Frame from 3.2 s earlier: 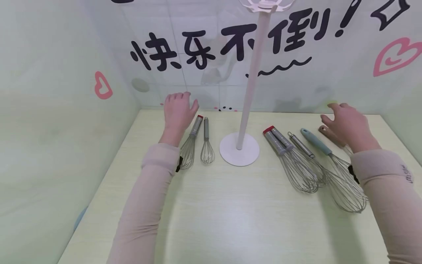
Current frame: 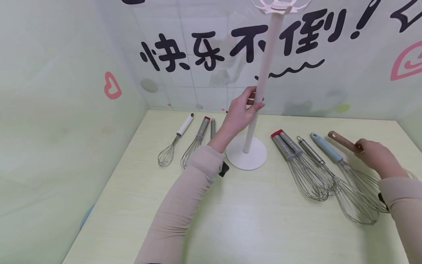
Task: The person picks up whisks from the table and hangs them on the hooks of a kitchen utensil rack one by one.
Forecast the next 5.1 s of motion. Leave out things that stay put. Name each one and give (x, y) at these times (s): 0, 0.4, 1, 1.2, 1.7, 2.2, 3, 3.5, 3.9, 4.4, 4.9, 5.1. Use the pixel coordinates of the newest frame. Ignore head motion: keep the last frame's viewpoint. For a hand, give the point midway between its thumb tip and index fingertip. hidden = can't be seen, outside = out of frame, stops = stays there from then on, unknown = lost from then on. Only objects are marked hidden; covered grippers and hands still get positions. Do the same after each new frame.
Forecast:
wooden-handled whisk: hidden (362, 145) (361, 134) (359, 127) (343, 112) (334, 104) (330, 87) (332, 76) (331, 67) (331, 59) (326, 56) (325, 55)

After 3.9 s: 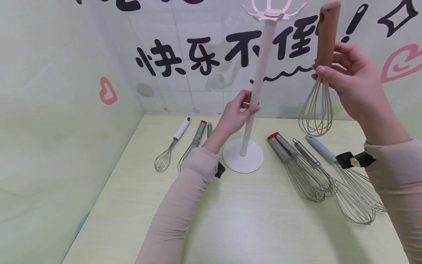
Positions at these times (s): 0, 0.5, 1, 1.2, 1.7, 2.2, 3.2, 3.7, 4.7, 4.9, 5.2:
wooden-handled whisk: (322, 71) (322, 63) (316, 60) (315, 59) (318, 57) (315, 57) (301, 60) (300, 61) stops
right hand: (315, 60) (313, 48) (307, 45) (307, 44) (309, 40) (304, 44) (291, 51) (293, 53) (292, 59) (297, 61) (306, 69)

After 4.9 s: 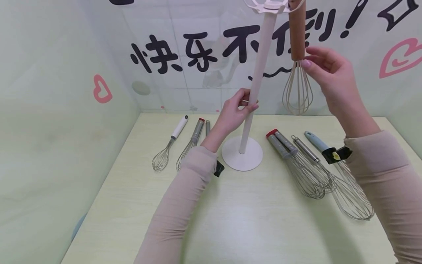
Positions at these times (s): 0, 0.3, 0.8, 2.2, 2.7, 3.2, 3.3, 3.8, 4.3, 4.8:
right hand: (298, 57) (306, 65) (313, 90) (331, 140) (331, 147) (329, 151) (329, 151) (327, 154) stops

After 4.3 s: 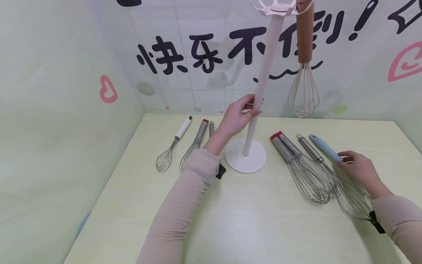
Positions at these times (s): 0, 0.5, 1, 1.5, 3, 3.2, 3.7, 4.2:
blue-handled whisk: (342, 163) (342, 163) (346, 161) (349, 159) (361, 142) (365, 136) (370, 122) (370, 109)
right hand: (332, 158) (331, 158) (335, 156) (338, 154) (346, 133) (350, 127) (359, 112) (359, 99)

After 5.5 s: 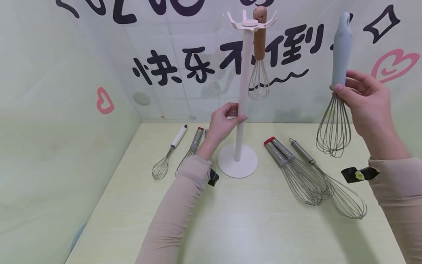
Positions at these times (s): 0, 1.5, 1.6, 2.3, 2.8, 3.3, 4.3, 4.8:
blue-handled whisk: (338, 89) (316, 77) (313, 76) (300, 76) (295, 76) stops
right hand: (332, 80) (308, 66) (305, 66) (292, 66) (287, 67) (285, 66) (285, 66) (286, 62)

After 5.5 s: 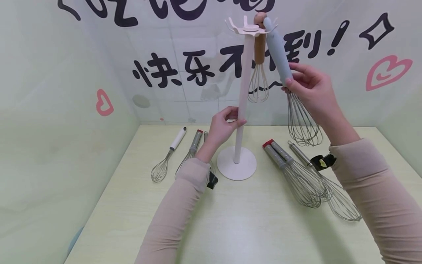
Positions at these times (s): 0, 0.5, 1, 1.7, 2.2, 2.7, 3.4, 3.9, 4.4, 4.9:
blue-handled whisk: (288, 85) (282, 87) (273, 89) (268, 88) (261, 85) stops
right hand: (278, 74) (271, 79) (264, 86) (259, 91) (264, 94) (278, 103) (299, 129) (305, 145) (306, 152) (306, 158)

